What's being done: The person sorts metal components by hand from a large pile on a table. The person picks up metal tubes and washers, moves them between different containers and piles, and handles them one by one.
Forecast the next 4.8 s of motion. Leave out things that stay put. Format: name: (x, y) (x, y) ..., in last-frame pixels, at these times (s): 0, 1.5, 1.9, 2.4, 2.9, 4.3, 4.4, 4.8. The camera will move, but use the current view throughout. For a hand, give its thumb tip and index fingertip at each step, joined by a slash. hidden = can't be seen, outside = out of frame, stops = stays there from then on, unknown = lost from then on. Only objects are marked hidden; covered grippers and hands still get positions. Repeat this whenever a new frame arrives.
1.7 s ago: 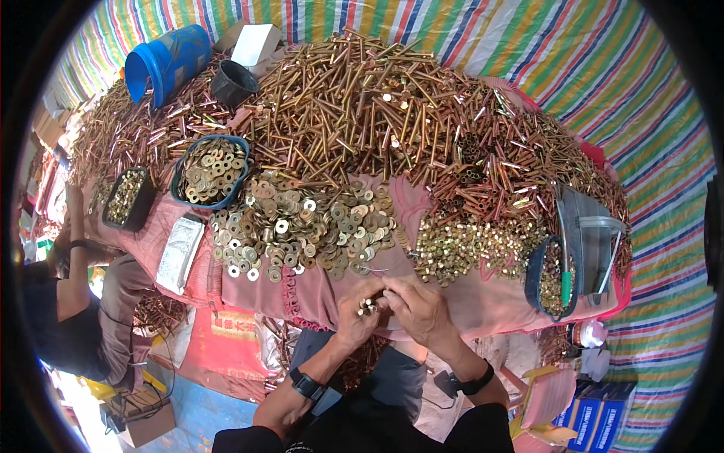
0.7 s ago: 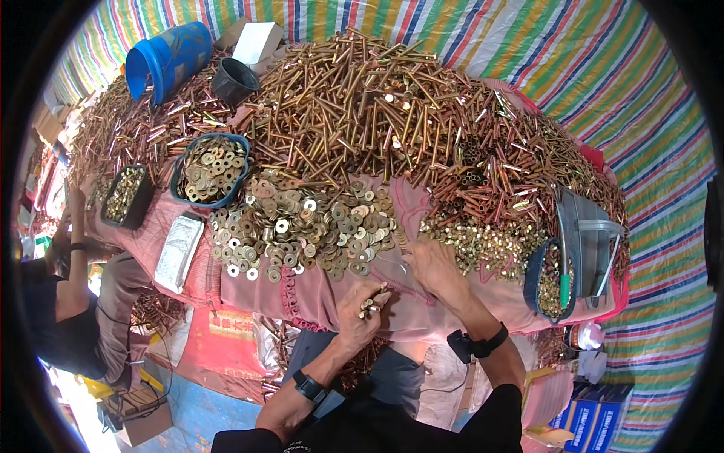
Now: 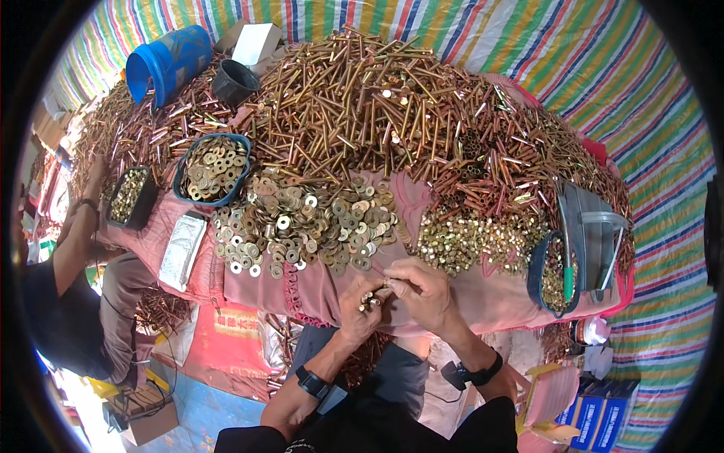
bunch of brass-colored bolts: (369, 300) (367, 300) (369, 302) (366, 302) (350, 307) (378, 307) (381, 305) (384, 302)
left hand: (374, 296)/(384, 279) (379, 294)/(385, 285) (381, 293)/(386, 285) (384, 294)/(388, 280) (367, 302)/(363, 277) (385, 300)/(393, 280) (387, 300)/(393, 280) (389, 297)/(386, 268)
right hand: (393, 283)/(390, 272) (386, 291)/(396, 282) (385, 292)/(396, 281) (409, 276)/(418, 276) (385, 295)/(387, 290) (393, 285)/(396, 284) (398, 281)/(398, 283) (443, 199)/(442, 192)

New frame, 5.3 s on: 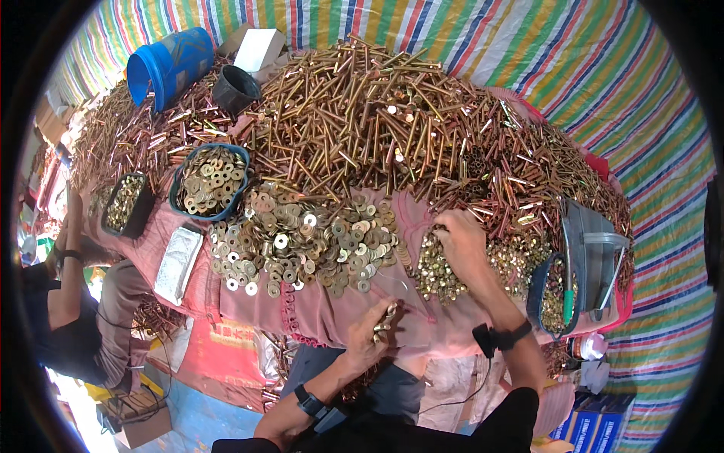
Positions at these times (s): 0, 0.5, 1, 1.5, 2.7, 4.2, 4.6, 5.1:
bunch of brass-colored bolts: (382, 326) (380, 324) (380, 325) (371, 326) (375, 322) (371, 324) stops
copper-colored metal tube: hidden (414, 289) (396, 302) hidden hidden hidden hidden hidden
right hand: (440, 233)/(438, 224) (425, 284)/(432, 265) (397, 307)/(405, 292) (406, 270)/(416, 264) (399, 315)/(394, 297) (387, 318)/(392, 306) (382, 323)/(394, 308) (382, 325)/(394, 311)

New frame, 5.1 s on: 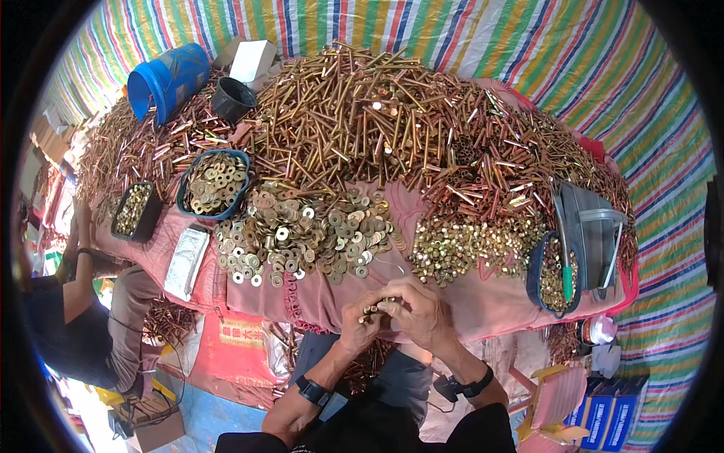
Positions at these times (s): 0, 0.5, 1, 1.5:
left hand: (382, 306)/(388, 293) (372, 298)/(366, 284) (375, 297)/(372, 278) (369, 301)/(374, 275)
right hand: (380, 307)/(391, 293) (395, 307)/(397, 304) (367, 272)/(373, 262) (381, 265)/(381, 265)

